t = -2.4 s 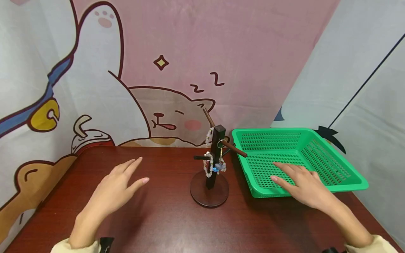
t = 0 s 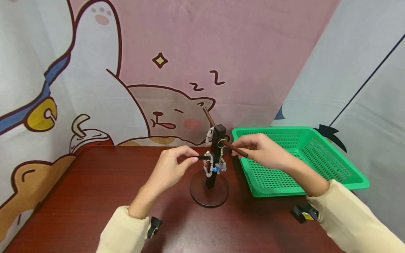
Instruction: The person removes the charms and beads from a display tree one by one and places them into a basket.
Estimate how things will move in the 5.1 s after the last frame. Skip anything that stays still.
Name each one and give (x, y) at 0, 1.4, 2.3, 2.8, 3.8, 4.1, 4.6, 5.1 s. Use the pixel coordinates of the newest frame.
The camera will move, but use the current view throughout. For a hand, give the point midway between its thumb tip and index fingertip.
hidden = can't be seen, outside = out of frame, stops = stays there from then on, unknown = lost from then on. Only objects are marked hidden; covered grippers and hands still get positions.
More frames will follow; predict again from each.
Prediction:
keychain with blue charm: (220, 158) (223, 159) (239, 167) (243, 171) (263, 166) (271, 167) (278, 175) (276, 183)
right hand: (238, 152) (236, 149) (251, 156) (257, 161) (278, 157) (287, 158) (291, 169) (289, 180)

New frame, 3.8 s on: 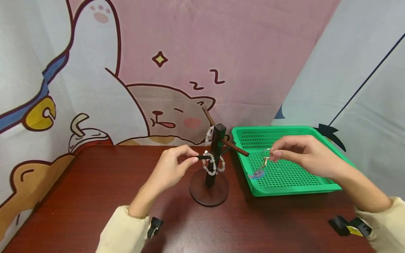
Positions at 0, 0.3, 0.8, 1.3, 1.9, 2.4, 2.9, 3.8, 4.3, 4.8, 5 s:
keychain with blue charm: (263, 165) (272, 166) (278, 174) (277, 183) hidden hidden hidden hidden hidden hidden hidden
right hand: (278, 156) (288, 157) (292, 168) (289, 180) (288, 175) (282, 168) (270, 164) (239, 165) (230, 165) stops

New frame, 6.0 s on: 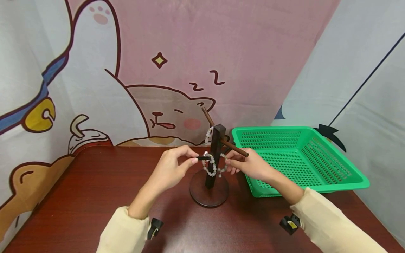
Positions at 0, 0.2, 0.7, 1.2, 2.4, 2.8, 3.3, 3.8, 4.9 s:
pale bead bracelet with small dangling beads: (222, 164) (223, 162) (229, 155) (234, 150) (251, 150) (260, 154) (274, 165) (280, 176) (273, 185)
right hand: (230, 164) (233, 162) (242, 156) (246, 152) (263, 151) (274, 155) (289, 165) (295, 175) (296, 176)

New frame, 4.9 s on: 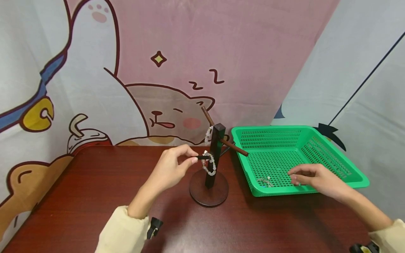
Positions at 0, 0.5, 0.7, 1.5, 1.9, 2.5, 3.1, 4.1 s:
left hand: (202, 159) (201, 159) (201, 159) (202, 159) (202, 159) (201, 159) (201, 159) (195, 151)
right hand: (296, 176) (294, 168) (289, 163) (257, 154) (243, 149) (240, 144) (238, 144) (242, 154)

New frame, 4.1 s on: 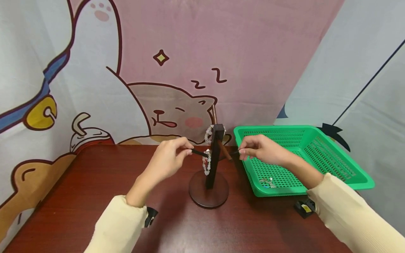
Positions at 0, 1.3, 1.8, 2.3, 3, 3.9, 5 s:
dark wooden jewelry display tree: (213, 167) (208, 167) (208, 167) (208, 167) (209, 167) (206, 166) (204, 165)
left hand: (197, 151) (194, 141) (201, 154) (210, 162) (205, 159) (184, 143) (180, 139)
right hand: (245, 154) (242, 167) (242, 167) (242, 167) (240, 169) (242, 172) (230, 152)

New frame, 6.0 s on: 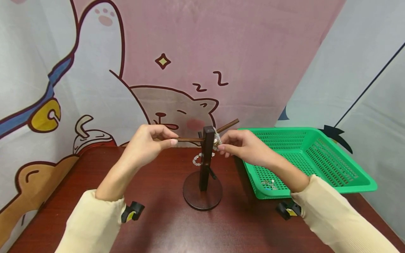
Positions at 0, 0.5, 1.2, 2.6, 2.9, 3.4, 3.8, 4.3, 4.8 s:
clear bead bracelet with shiny pendant: (216, 141) (217, 140) (220, 138) (232, 130) (236, 129) (242, 131) (247, 136) (258, 143) (273, 156)
right hand: (224, 149) (226, 148) (231, 144) (247, 134) (250, 132) (256, 132) (262, 136) (275, 144) (291, 157)

